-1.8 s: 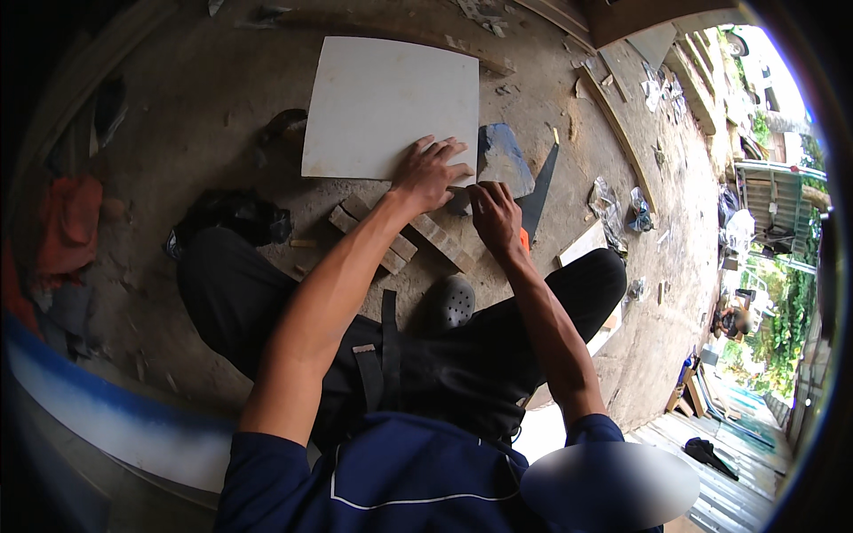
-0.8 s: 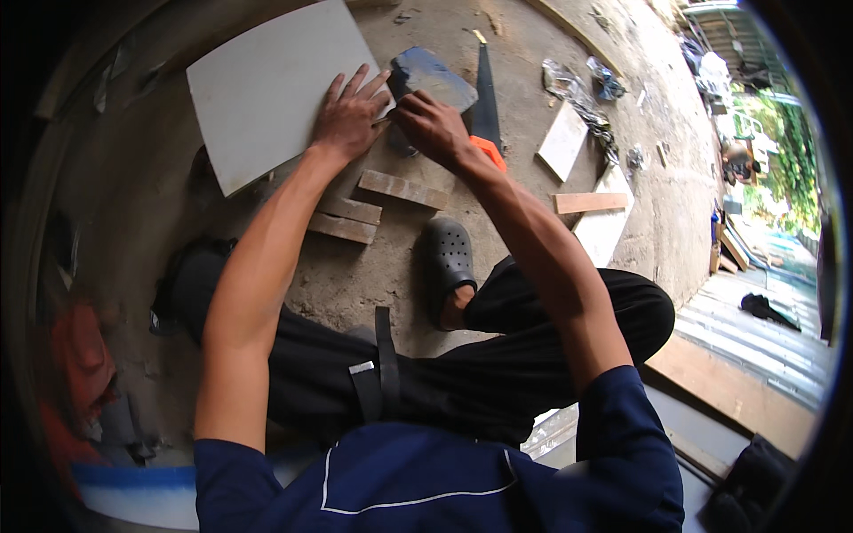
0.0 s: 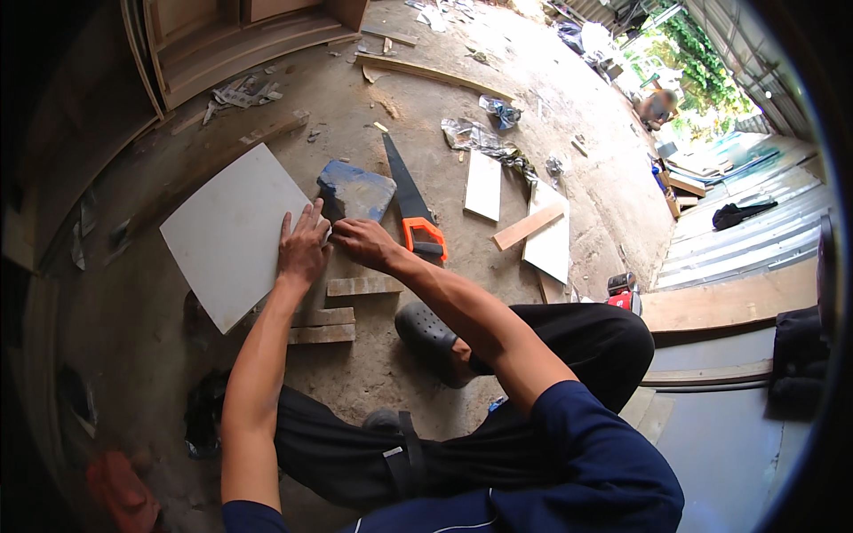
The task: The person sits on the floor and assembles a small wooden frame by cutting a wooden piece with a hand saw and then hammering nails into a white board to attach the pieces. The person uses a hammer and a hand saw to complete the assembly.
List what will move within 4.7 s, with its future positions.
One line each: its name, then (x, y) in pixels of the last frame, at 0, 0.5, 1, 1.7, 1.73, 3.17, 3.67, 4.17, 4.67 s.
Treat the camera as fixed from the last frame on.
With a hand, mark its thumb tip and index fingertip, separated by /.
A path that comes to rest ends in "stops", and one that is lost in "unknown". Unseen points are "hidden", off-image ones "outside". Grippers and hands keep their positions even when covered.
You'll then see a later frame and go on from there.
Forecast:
left hand: (328, 245)/(327, 225) (327, 239)/(325, 223) (327, 242)/(326, 224) (320, 244)/(313, 229) (319, 245)/(312, 229) (312, 248)/(303, 229) stops
right hand: (343, 246)/(333, 240) (340, 244)/(332, 241) (339, 246)/(331, 241) (347, 206)/(343, 205) (341, 208)/(337, 206) (317, 249)/(308, 241) (307, 248)/(318, 248) (309, 245)/(317, 244) (333, 234)/(333, 229)

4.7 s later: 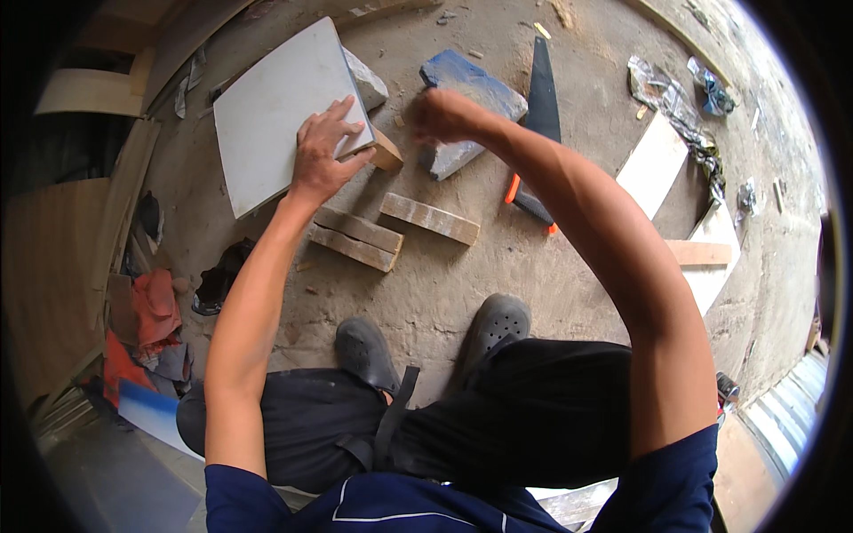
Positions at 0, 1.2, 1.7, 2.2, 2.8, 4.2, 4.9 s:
small metal nail: hidden (365, 147) (387, 124) (385, 115) hidden hidden hidden
left hand: (361, 152)/(353, 128) (378, 144)/(369, 121) (379, 154)/(374, 125) (372, 158)/(370, 134) (363, 164)/(357, 140) (354, 165)/(349, 140) (354, 165)/(354, 140)
right hand: (407, 141)/(415, 134) (397, 146)/(373, 142) (400, 129)/(392, 124) (394, 123)/(389, 114) (384, 149)/(371, 139) (365, 166)/(363, 137) (412, 127)/(410, 117)

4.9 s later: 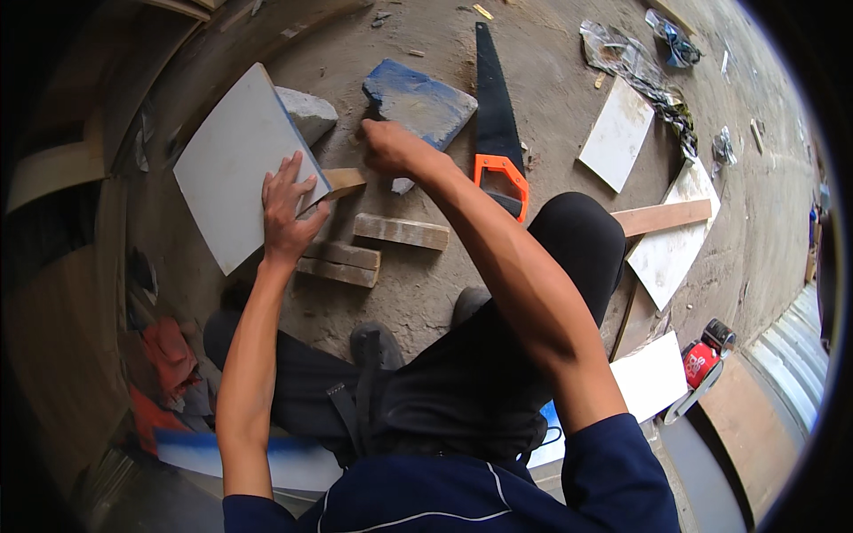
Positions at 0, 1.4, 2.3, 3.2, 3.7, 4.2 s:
claw hammer with wooden handle: (223, 240) (223, 240) (256, 213) (212, 239) (407, 152) (493, 143)
small metal nail: hidden (360, 105) hidden hidden hidden (403, 136)
left hand: (320, 203)/(313, 182) (248, 215)/(228, 210) (256, 217)/(265, 217) (218, 233)/(230, 247) (390, 151)/(419, 170) (415, 138)/(425, 150)
right hand: (367, 150)/(363, 139) (363, 109)/(365, 96) (389, 223)/(389, 213) (415, 124)/(417, 115) (429, 134)/(419, 135) (479, 115)/(476, 130)

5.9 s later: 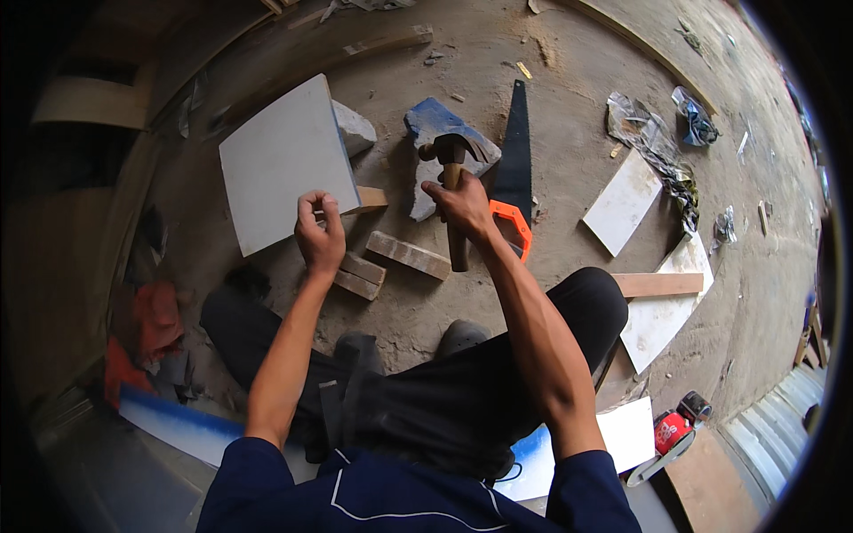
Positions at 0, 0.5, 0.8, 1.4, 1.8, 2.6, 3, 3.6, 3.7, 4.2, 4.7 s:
claw hammer with wooden handle: (453, 181) (440, 171) (448, 170) (426, 187) stops
left hand: (334, 197)/(331, 198) (344, 170)/(342, 170) (353, 179)/(351, 178) (354, 180)/(351, 176) (354, 180)/(352, 175) (352, 178)/(350, 174) (353, 180)/(352, 177) (350, 190)/(348, 185) stops
right hand: (427, 182)/(444, 188) (446, 181)/(464, 173) (454, 180)/(471, 174) (382, 181)/(389, 173) (368, 198)/(369, 182) (374, 209)/(366, 180) (360, 199)/(369, 184) (361, 197)/(368, 183) stops

